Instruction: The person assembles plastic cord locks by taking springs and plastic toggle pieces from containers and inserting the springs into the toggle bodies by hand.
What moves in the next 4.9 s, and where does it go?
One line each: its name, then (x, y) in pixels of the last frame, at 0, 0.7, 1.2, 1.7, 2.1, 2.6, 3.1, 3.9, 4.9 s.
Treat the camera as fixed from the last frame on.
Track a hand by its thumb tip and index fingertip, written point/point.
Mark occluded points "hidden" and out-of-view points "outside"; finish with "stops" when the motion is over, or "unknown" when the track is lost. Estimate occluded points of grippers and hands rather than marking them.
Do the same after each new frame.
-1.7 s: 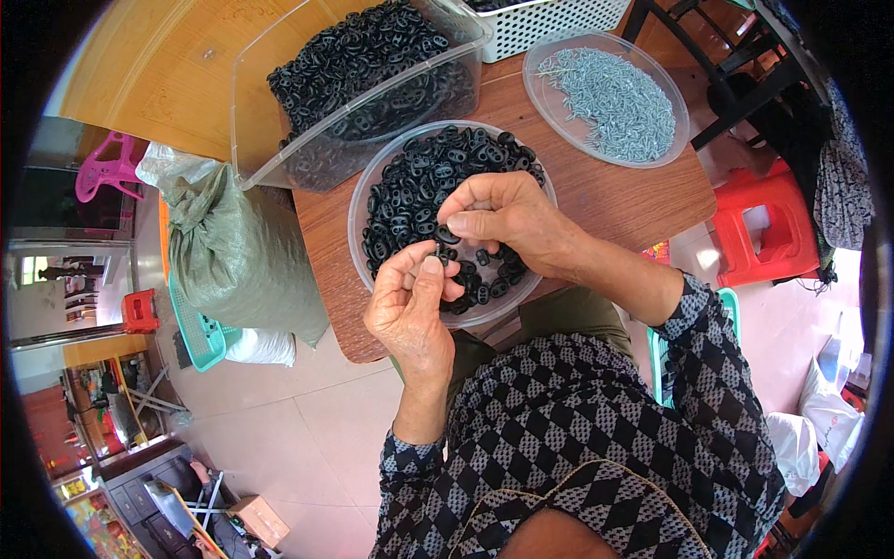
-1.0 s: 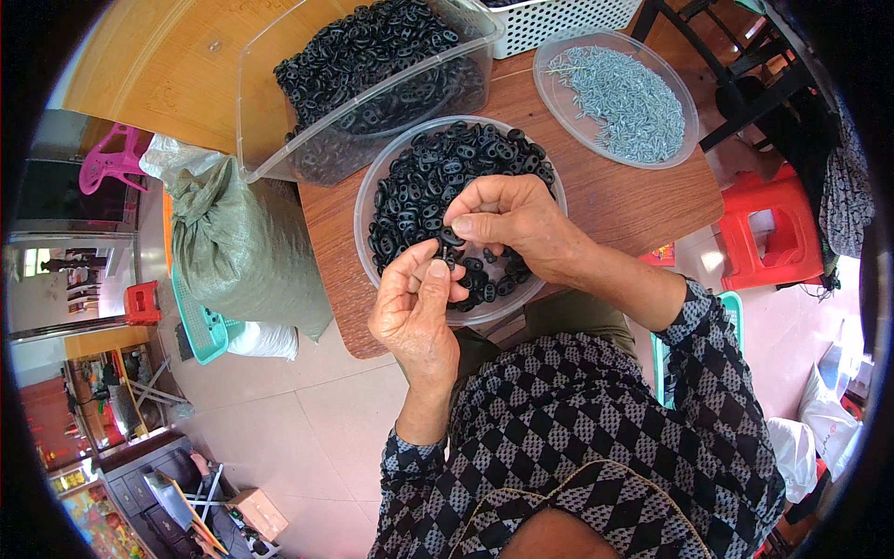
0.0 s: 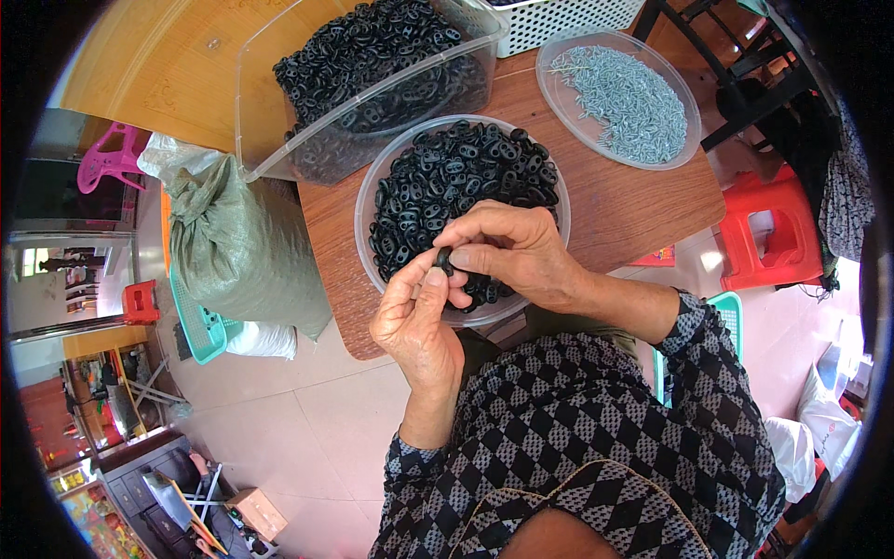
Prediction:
black oval plastic toggle piece: (441, 266) (447, 259) (421, 265) (421, 267) (428, 270) (430, 269) (438, 264) stops
black oval plastic toggle piece: hidden hidden hidden hidden hidden hidden (470, 236) (447, 250) (448, 244)
left hand: (434, 273)/(431, 252) (439, 263)/(431, 241) (412, 268)/(406, 250) (411, 272)/(404, 254) (419, 272)/(413, 254) (421, 273)/(416, 254) (428, 268)/(423, 248) (425, 266)/(416, 248) (434, 272)/(424, 248)
right hand: (459, 259)/(446, 247) (457, 243)/(453, 242) (481, 262)/(476, 250) (502, 189)/(488, 184) (487, 233)/(482, 225) (484, 227)/(487, 217) (464, 226)/(455, 228) (454, 252)/(438, 248) (453, 236)/(446, 239)

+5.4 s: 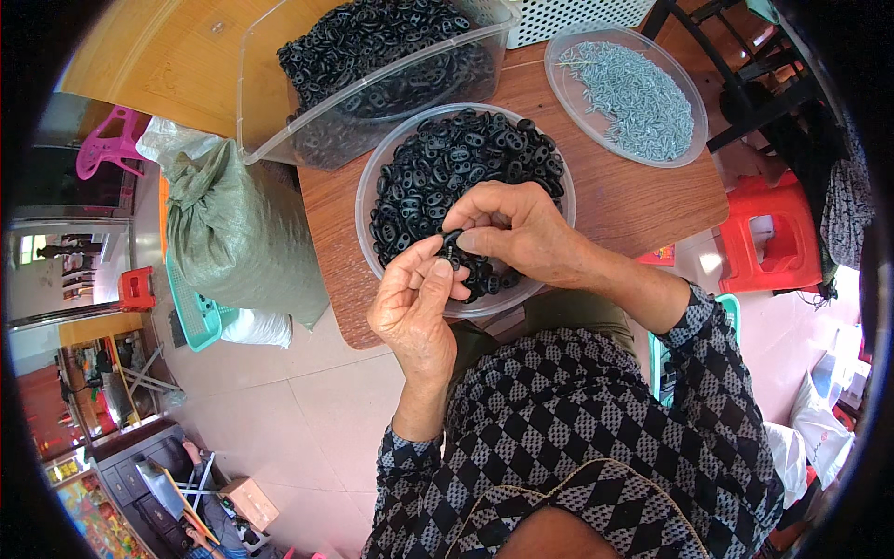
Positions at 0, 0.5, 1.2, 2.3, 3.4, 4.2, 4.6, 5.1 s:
black oval plastic toggle piece: (447, 256) (463, 267) (456, 257) (456, 248) stops
left hand: (440, 263)/(431, 240) (452, 269)/(444, 247) (448, 261)/(433, 235) (452, 252)/(438, 222) (450, 255)/(437, 229) (447, 259)/(430, 238) stops
right hand: (466, 244)/(454, 235) (469, 242)/(457, 236) (463, 233)/(454, 231) (467, 235)/(462, 237) (471, 262)/(459, 232) (466, 265)/(458, 237) (466, 267)/(464, 245) (461, 260)/(456, 235)

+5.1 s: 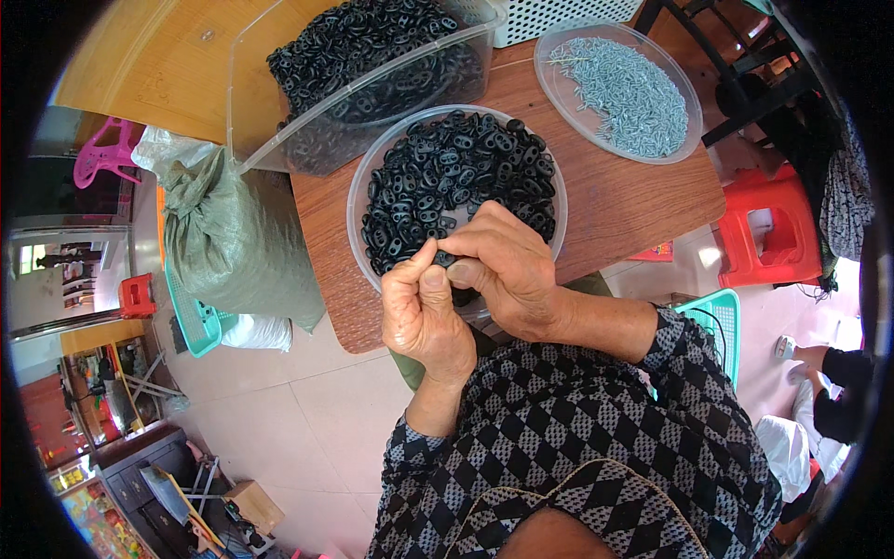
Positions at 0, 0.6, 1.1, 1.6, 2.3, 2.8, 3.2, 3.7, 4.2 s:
black oval plastic toggle piece: (444, 260) (538, 51) hidden hidden hidden hidden hidden hidden hidden
black oval plastic toggle piece: (444, 257) (538, 49) hidden hidden hidden hidden hidden hidden hidden
black oval plastic toggle piece: hidden hidden hidden hidden (456, 231) (462, 259) (442, 260) (447, 265) (452, 270)
small silver metal spring: hidden hidden hidden (555, 147) (530, 207) (466, 255) hidden hidden hidden
left hand: (440, 271)/(426, 252) (404, 257)/(392, 233) (428, 240)/(422, 221) (454, 246)/(456, 240) (441, 237)/(446, 218) (454, 256)/(438, 234) (449, 267)/(442, 249) (472, 262)/(469, 260) (453, 272)/(449, 267)
right hand: (452, 272)/(447, 248) (548, 62)/(543, 48) (553, 85)/(551, 70) (568, 150)/(561, 142) (542, 209)/(538, 199) (481, 260)/(481, 251) (460, 273)/(442, 261) (509, 282)/(489, 254) (587, 176)/(583, 163)

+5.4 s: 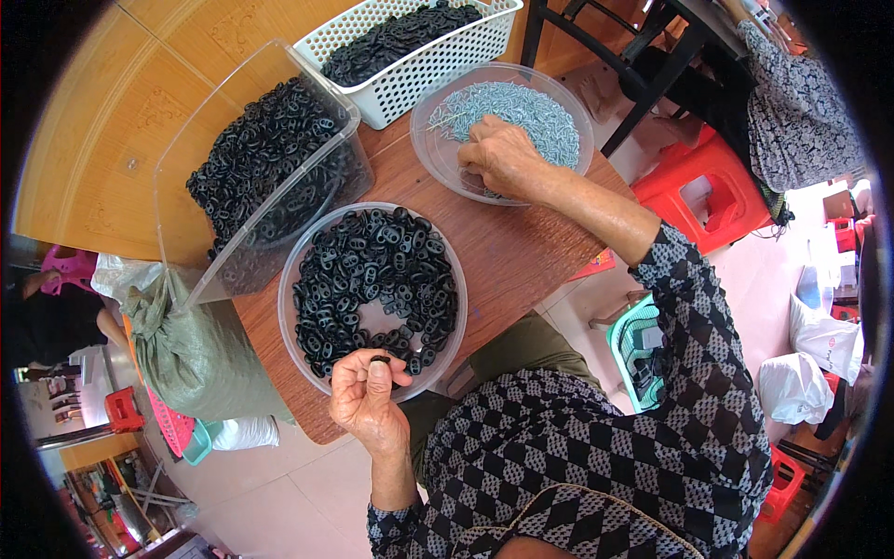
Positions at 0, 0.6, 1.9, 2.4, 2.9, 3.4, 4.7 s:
black oval plastic toggle piece: (380, 359) (380, 356) (378, 351) (361, 348) (359, 347) (354, 346) (324, 358)
small silver metal spring: hidden hidden (381, 349) (365, 343) (358, 343) (358, 345) (329, 352)
left hand: (377, 362)/(375, 358) (376, 357)/(376, 354) (377, 355)/(380, 348) (360, 352)/(361, 345) (357, 351)/(360, 344) (353, 351)/(356, 341) (322, 363)/(313, 347)
right hand: (478, 169)/(470, 166) (470, 166)/(474, 165) (389, 354)/(380, 341) (373, 344)/(371, 336) (366, 340)/(361, 334) (370, 342)/(367, 338) (408, 338)/(400, 335)

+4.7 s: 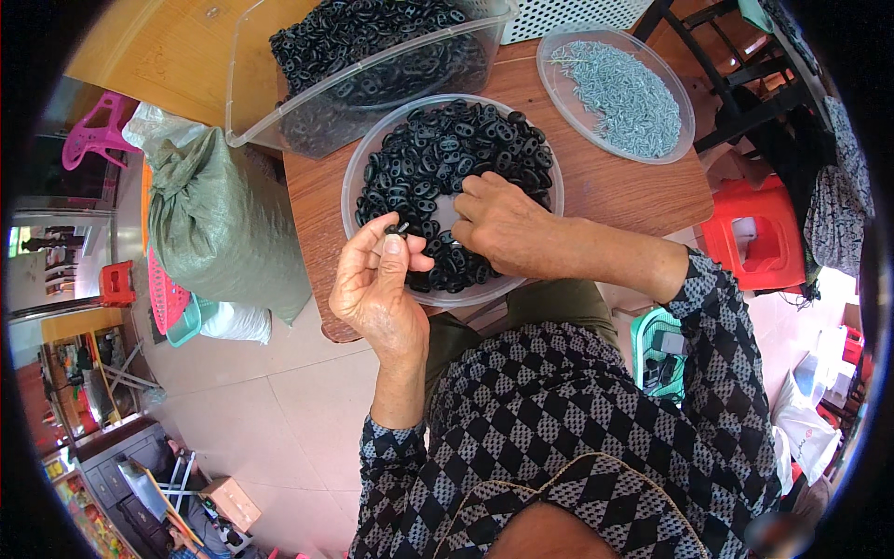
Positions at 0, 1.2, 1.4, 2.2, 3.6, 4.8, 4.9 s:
black oval plastic toggle piece: (395, 232) (415, 231) (423, 233) (434, 231) (440, 227) stops
small silver metal spring: (404, 226) (426, 227) (430, 227) hidden hidden hidden hidden
left hand: (392, 237)/(384, 217) (413, 238)/(402, 217) (416, 238)/(409, 215) (432, 240)/(423, 219) (431, 236)/(421, 206) (438, 241)/(422, 210) (440, 244)/(426, 210)
right hand: (481, 246)/(475, 239) (452, 212)/(445, 217) (452, 207)/(439, 210) (453, 218)/(439, 212) (452, 242)/(448, 207) stops

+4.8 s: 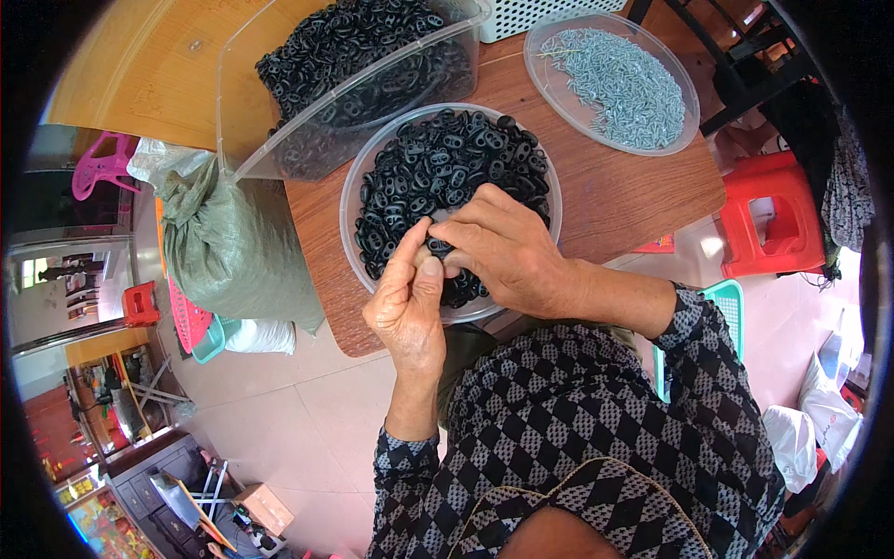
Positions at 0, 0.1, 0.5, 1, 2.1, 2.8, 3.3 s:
black oval plastic toggle piece: (439, 249) (439, 248) (443, 244) (440, 243) (462, 255) hidden hidden
black oval plastic toggle piece: (439, 246) (439, 245) (443, 241) (440, 241) (462, 253) hidden hidden
left hand: (435, 258)/(418, 228) (437, 261)/(422, 228) (441, 259)/(427, 229) (437, 257)/(418, 229) (438, 273)/(425, 245) (480, 261)/(474, 241) (469, 263)/(470, 247)
right hand: (453, 262)/(441, 230) (454, 261)/(441, 228) (459, 256)/(449, 226) (453, 263)/(450, 232) (483, 260)/(477, 239) outside outside

